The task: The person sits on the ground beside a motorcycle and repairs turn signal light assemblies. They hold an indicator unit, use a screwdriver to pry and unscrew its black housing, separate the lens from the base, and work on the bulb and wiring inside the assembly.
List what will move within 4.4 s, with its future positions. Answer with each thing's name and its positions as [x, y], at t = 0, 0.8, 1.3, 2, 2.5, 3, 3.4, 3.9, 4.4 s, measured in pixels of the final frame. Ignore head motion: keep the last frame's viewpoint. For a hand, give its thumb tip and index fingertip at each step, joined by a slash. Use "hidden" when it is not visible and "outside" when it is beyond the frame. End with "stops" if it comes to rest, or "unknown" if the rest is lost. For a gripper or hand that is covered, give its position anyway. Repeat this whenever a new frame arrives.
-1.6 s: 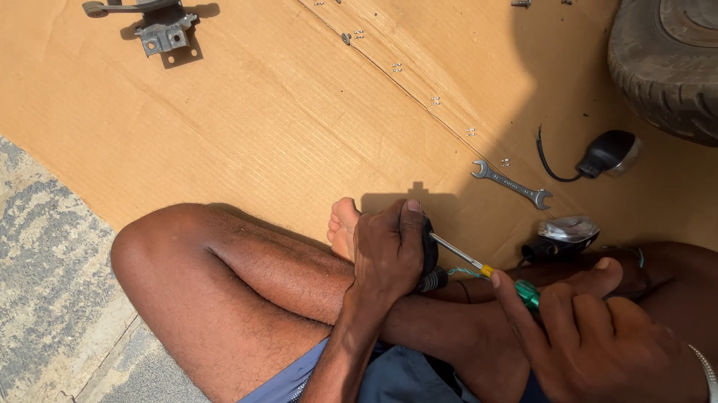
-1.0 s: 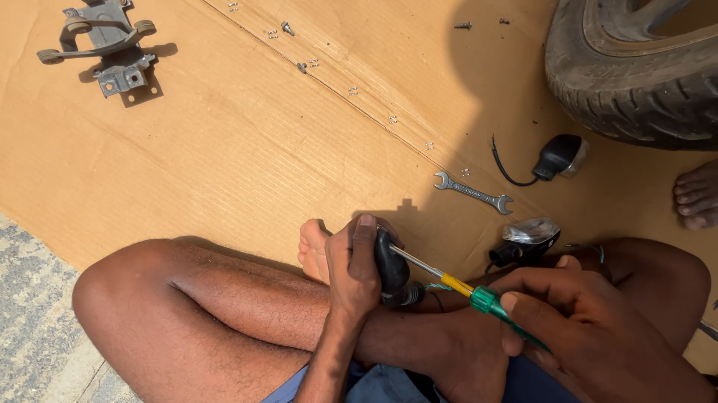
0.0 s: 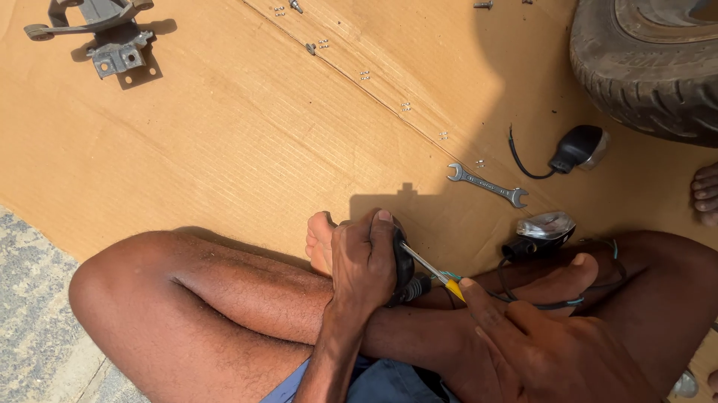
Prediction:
black turn signal unit with clear lens: [402, 260] [397, 263] [389, 266] [396, 274] [395, 271] [391, 263] [388, 265] [394, 264] [396, 267]
green and yellow screwdriver: [455, 290] [470, 291] [498, 318] [518, 288] [434, 308] [520, 287] [447, 317] [438, 301] [440, 314]
left hand: [383, 210]/[395, 233] [382, 218]/[387, 243] [367, 217]/[393, 242] [359, 218]/[402, 208] [358, 222]/[406, 215] [349, 218]/[403, 216] [347, 213]/[397, 230] [369, 215]/[397, 235] [377, 218]/[394, 246]
right hand: [494, 340]/[472, 285] [516, 333]/[488, 286] [525, 356]/[532, 312] [515, 328]/[513, 301] [453, 358]/[443, 324] [539, 349]/[508, 350] [482, 353]/[476, 314] [485, 348]/[462, 313] [470, 323]/[436, 329]

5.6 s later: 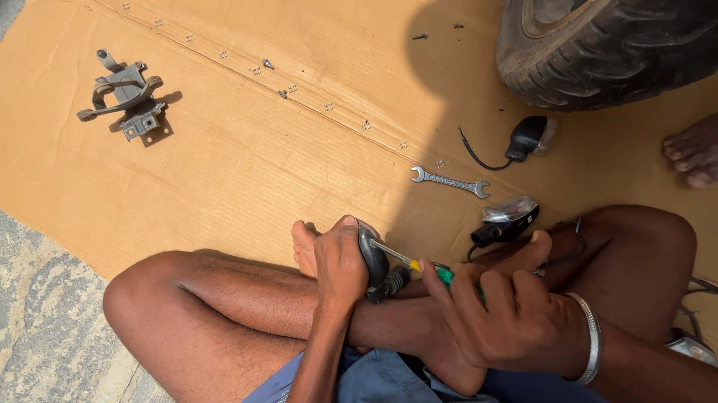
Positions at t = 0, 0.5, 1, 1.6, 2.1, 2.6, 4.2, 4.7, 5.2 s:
black turn signal unit with clear lens: [375, 262] [317, 262] [350, 252] [374, 255] [365, 263] [369, 265] [379, 266] stops
green and yellow screwdriver: [424, 269] [606, 314] hidden hidden hidden hidden hidden hidden hidden
black-handled screwdriver: hidden outside outside [493, 291] [411, 290] [414, 294] [439, 307] [421, 287] [425, 275]
left hand: [352, 224]/[371, 240] [299, 223]/[312, 234] [338, 215]/[324, 216] [348, 212]/[375, 233] [343, 217]/[370, 240] [352, 220]/[377, 246] [360, 225]/[382, 247] [361, 227]/[377, 251] [360, 226]/[375, 246]
right hand: [463, 286]/[438, 258] [587, 331]/[592, 318] outside [512, 309]/[510, 270] [413, 309]/[407, 270] [418, 302]/[406, 284] [425, 280]/[425, 320] [416, 287]/[436, 317] [419, 293]/[450, 291]

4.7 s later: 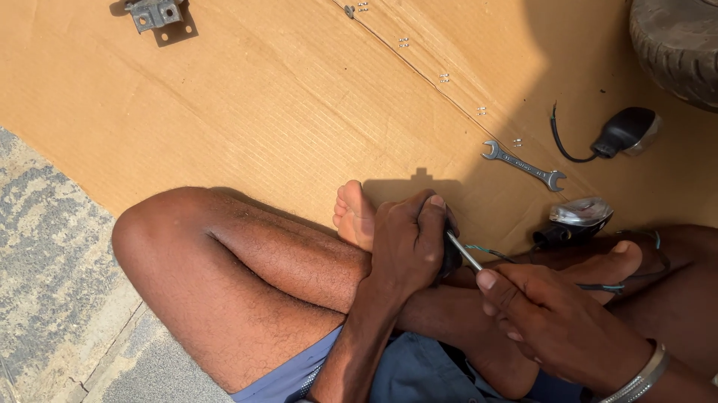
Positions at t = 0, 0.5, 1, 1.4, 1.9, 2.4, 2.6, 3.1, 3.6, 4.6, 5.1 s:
black turn signal unit with clear lens: [449, 250] [448, 252] [439, 254] [436, 244] [428, 228] [426, 223] [420, 224] [418, 223] [428, 223] [441, 217] [439, 232]
black-handled screwdriver: [482, 272] [489, 258] [483, 243] [511, 233] [426, 157] [399, 160] stops
left hand: [436, 198]/[446, 229] [433, 196]/[441, 221] [423, 195]/[438, 221] [412, 192]/[437, 216] [399, 187]/[421, 200] [390, 187]/[422, 185] [377, 186]/[412, 187] [381, 182]/[417, 188] [397, 191]/[427, 189] [458, 256]/[438, 187] [444, 267]/[435, 202]
right hand: [485, 275]/[498, 309] [483, 281]/[524, 284] [531, 243]/[539, 230] [528, 245]/[543, 230] [436, 188]/[447, 157] [417, 251]/[442, 195] [415, 251]/[442, 198] [415, 249]/[444, 197] [415, 247]/[445, 197] [439, 248]/[446, 185] [452, 251]/[451, 196]

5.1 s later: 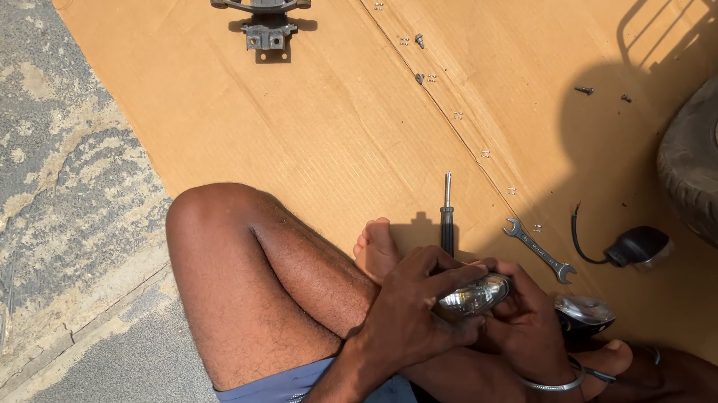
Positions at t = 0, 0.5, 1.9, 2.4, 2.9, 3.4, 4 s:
black turn signal unit with clear lens: [473, 296] [475, 283] [462, 265] [462, 267] [460, 271] [467, 279] [476, 282]
left hand: [476, 328]/[484, 267] [468, 315]/[468, 256] [463, 287]/[441, 280] [457, 294]/[437, 261] [466, 269]/[464, 247] [474, 267]/[482, 256] [470, 263]/[479, 252]
right hand: [476, 318]/[487, 267] [469, 315]/[474, 267] [468, 303]/[466, 260] [461, 308]/[466, 261] [454, 308]/[461, 255] [460, 291]/[475, 255] [465, 291]/[486, 260]

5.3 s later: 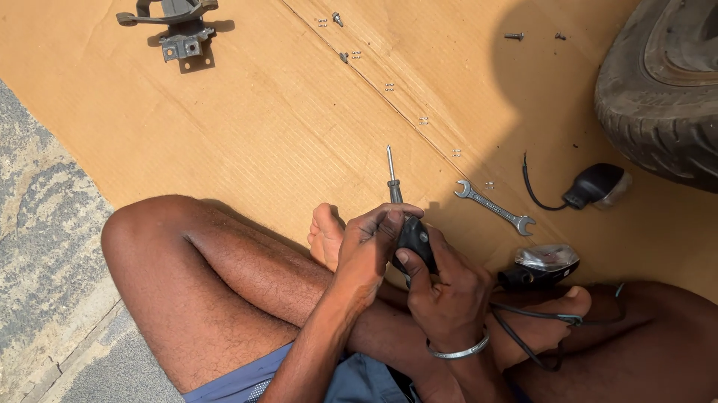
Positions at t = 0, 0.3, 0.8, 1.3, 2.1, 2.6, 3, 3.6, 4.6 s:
black turn signal unit with clear lens: [412, 242] [415, 240] [413, 240] [420, 242] [424, 254] [427, 246] [430, 248] [401, 226] [399, 266]
left hand: [402, 211]/[422, 217] [403, 210]/[426, 217] [402, 209]/[422, 217] [408, 211]/[426, 215] [411, 220]/[425, 220] [427, 271]/[428, 220] [432, 279]/[434, 223] [400, 245]/[387, 208] [386, 221]/[412, 242]
right hand: [402, 246]/[424, 223] [405, 244]/[423, 224] [404, 244]/[422, 229] [408, 245]/[425, 232] [419, 259]/[428, 230] [441, 258]/[446, 224] [448, 257]/[446, 224] outside unknown

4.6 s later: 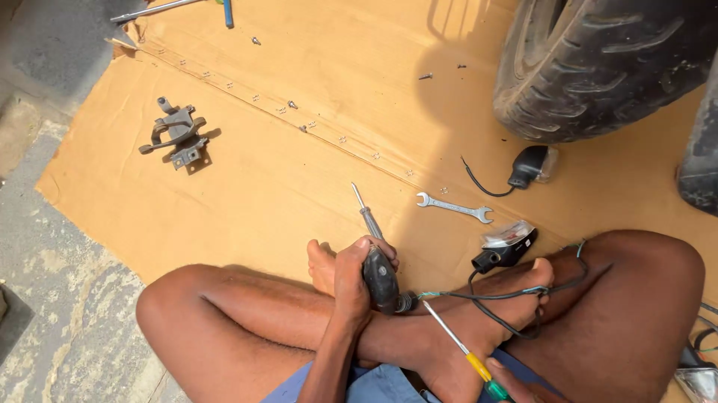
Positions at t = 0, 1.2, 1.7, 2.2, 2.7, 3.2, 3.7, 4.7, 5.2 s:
black turn signal unit with clear lens: [380, 278] [399, 282] [395, 282] [396, 288] [398, 286] [398, 285] [398, 285] [394, 289] [398, 284]
green and yellow screwdriver: hidden [449, 325] [455, 328] [451, 335] [448, 349] [453, 332] [443, 319] [448, 325] [458, 325]
left hand: [360, 243]/[389, 257] [379, 243]/[402, 264] [375, 244]/[401, 262] [376, 248]/[400, 266] [378, 245]/[404, 260] [377, 243]/[403, 264] [377, 243]/[402, 264] [374, 244]/[399, 264] [376, 243]/[399, 257]

